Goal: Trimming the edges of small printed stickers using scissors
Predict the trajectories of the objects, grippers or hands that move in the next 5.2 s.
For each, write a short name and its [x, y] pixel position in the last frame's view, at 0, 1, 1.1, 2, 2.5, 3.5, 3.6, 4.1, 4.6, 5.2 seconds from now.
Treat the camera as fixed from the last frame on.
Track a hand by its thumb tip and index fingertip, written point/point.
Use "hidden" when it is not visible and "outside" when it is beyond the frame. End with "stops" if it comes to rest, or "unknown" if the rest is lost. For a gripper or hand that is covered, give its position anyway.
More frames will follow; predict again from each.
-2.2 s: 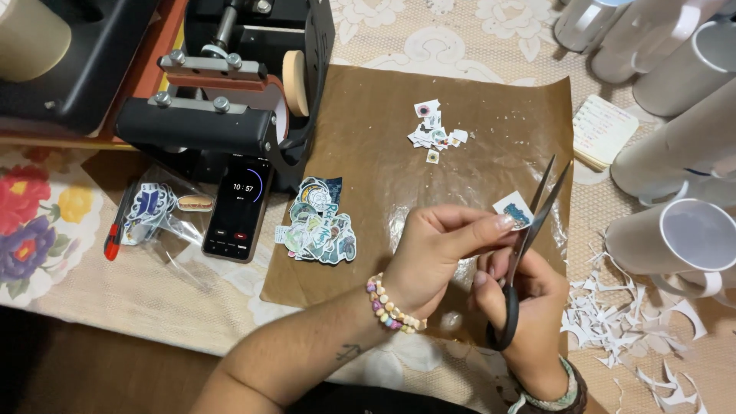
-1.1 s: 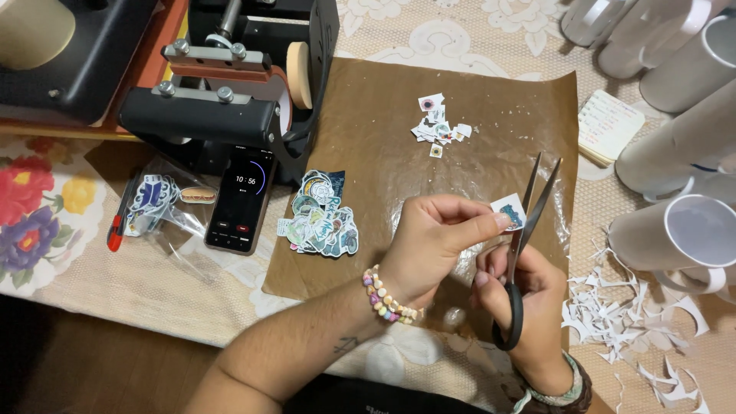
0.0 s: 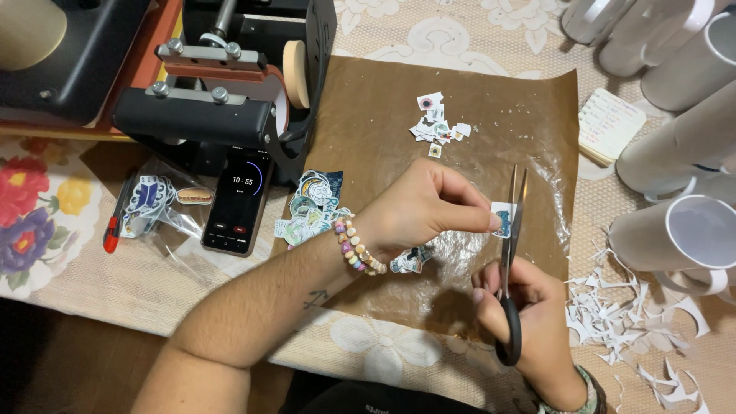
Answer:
black-handled scissors: [509, 255] [510, 256] [510, 256] [521, 254] [526, 256] [519, 273] [517, 273] [525, 246] [522, 249] [519, 245]
small teal printed sticker: [501, 220] [502, 231] [503, 231] [519, 234] [520, 235] [508, 247] [506, 246] [523, 211] [519, 225] [514, 223]
left hand: [498, 224]/[493, 223] [497, 237]/[490, 233] [497, 237]/[492, 233] [515, 239]/[513, 236] [512, 242]/[513, 238] [509, 249]/[502, 247] [505, 246]/[500, 244] [515, 221]/[525, 223] [517, 225]/[497, 265] [511, 224]/[502, 256]
right hand: [474, 290]/[494, 301] [473, 288]/[495, 299] [475, 289]/[495, 299] [483, 276]/[503, 286] [486, 281]/[504, 292] [489, 312]/[513, 322] [489, 312]/[509, 319] [483, 271]/[502, 284] stops

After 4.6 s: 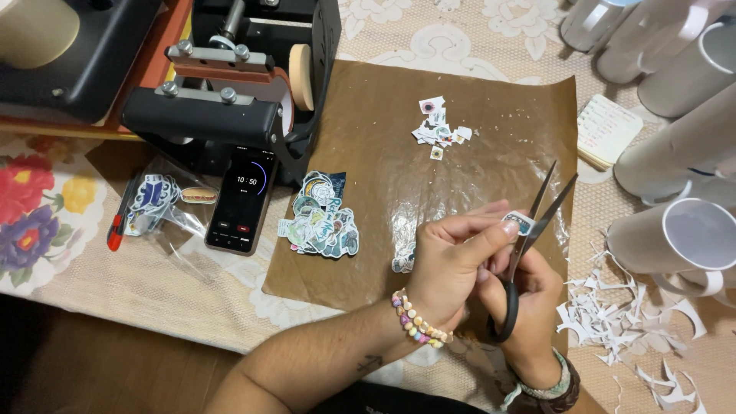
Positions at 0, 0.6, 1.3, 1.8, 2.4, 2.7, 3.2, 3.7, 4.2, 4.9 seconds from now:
black-handled scissors: [521, 250] [518, 245] [522, 251] [522, 256] [518, 264] [518, 264] [526, 258] stops
small teal printed sticker: [519, 224] [513, 222] [516, 227] [516, 229] [510, 233] [511, 234] [525, 225] [525, 236] [523, 241] [525, 242]
left hand: [516, 224]/[497, 263] [510, 224]/[502, 255] [508, 232]/[509, 227] [510, 233]/[510, 224] [505, 236]/[506, 227] [508, 236]/[506, 230] [526, 236]/[515, 252] [524, 237]/[521, 249] [520, 243]/[518, 247] [522, 245]/[518, 243]
right hand: [480, 269]/[500, 281] [479, 270]/[500, 279] [483, 279]/[502, 287] [487, 289]/[505, 298] [484, 296]/[505, 307] [486, 297]/[503, 308] [482, 287]/[501, 295] [488, 281]/[507, 291] [488, 284]/[505, 291] [493, 291]/[508, 299]

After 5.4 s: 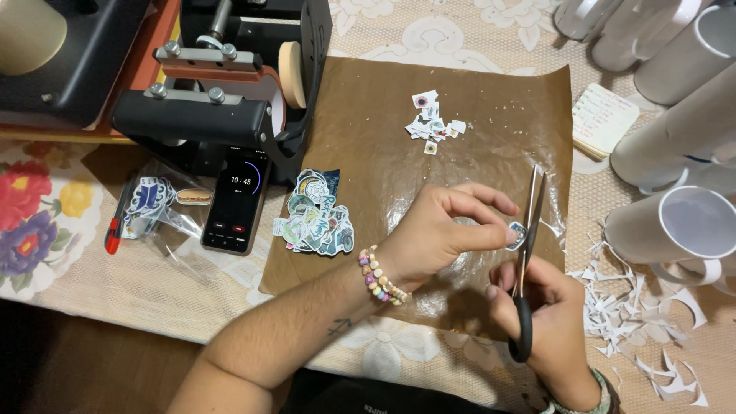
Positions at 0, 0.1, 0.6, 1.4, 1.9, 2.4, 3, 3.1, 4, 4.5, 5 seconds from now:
black-handled scissors: [526, 255] [525, 256] [527, 261] [483, 257] [466, 251] [576, 286] [544, 207] [537, 211] [572, 214] [598, 239] [559, 212]
small teal printed sticker: [515, 236] [514, 236] [515, 238] [399, 256] [398, 259] [398, 259] [398, 259] [398, 259] hidden hidden hidden
tiny square sticker with yellow print: [430, 147] [430, 147] [430, 147] [430, 147] [430, 147] [429, 151] [428, 155] [428, 154] [504, 209] [514, 231] [492, 214]
white paper trimmings: hidden hidden hidden [458, 272] [510, 293] [558, 312] [549, 312] [549, 312] hidden hidden hidden
left hand: [513, 238]/[511, 236] [512, 239]/[509, 234] [512, 241]/[513, 236] [399, 258]/[388, 260] [404, 217]/[397, 216] [433, 154]/[434, 150] [414, 156]/[429, 150] [414, 155]/[428, 150] [499, 214]/[499, 205] [491, 248]/[506, 238] [492, 216]/[488, 198]
right hand: [491, 289]/[505, 296] [490, 289]/[507, 299] [491, 293]/[509, 303] [469, 281]/[476, 259] [473, 285]/[470, 266] [586, 316]/[596, 311] [511, 222]/[525, 220] [505, 222]/[517, 222] [515, 225]/[540, 228] [526, 235]/[559, 245] [501, 223]/[525, 228]

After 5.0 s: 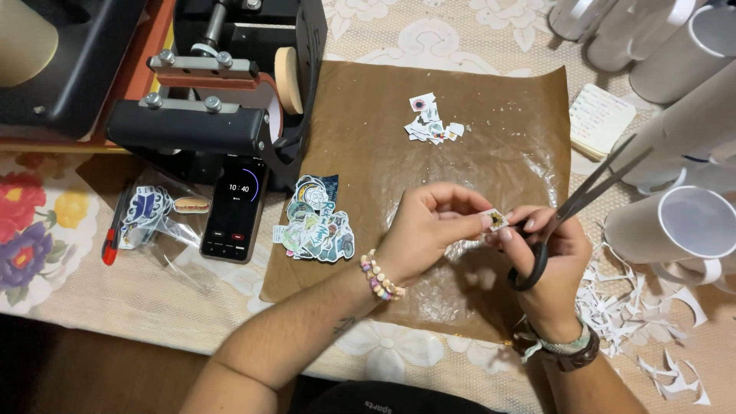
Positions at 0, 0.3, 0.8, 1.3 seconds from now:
black-handled scissors: [561, 215] [546, 214] [540, 221] [507, 236]
tiny square sticker with yellow print: [496, 220] [496, 223] [497, 203] [498, 214]
left hand: [494, 220]/[490, 202] [493, 222]/[494, 206] [494, 201]/[492, 196] [501, 209]/[499, 221]
right hand: [503, 227]/[528, 231] [497, 225]/[519, 226] [494, 225]/[513, 232] [469, 252]/[486, 265]

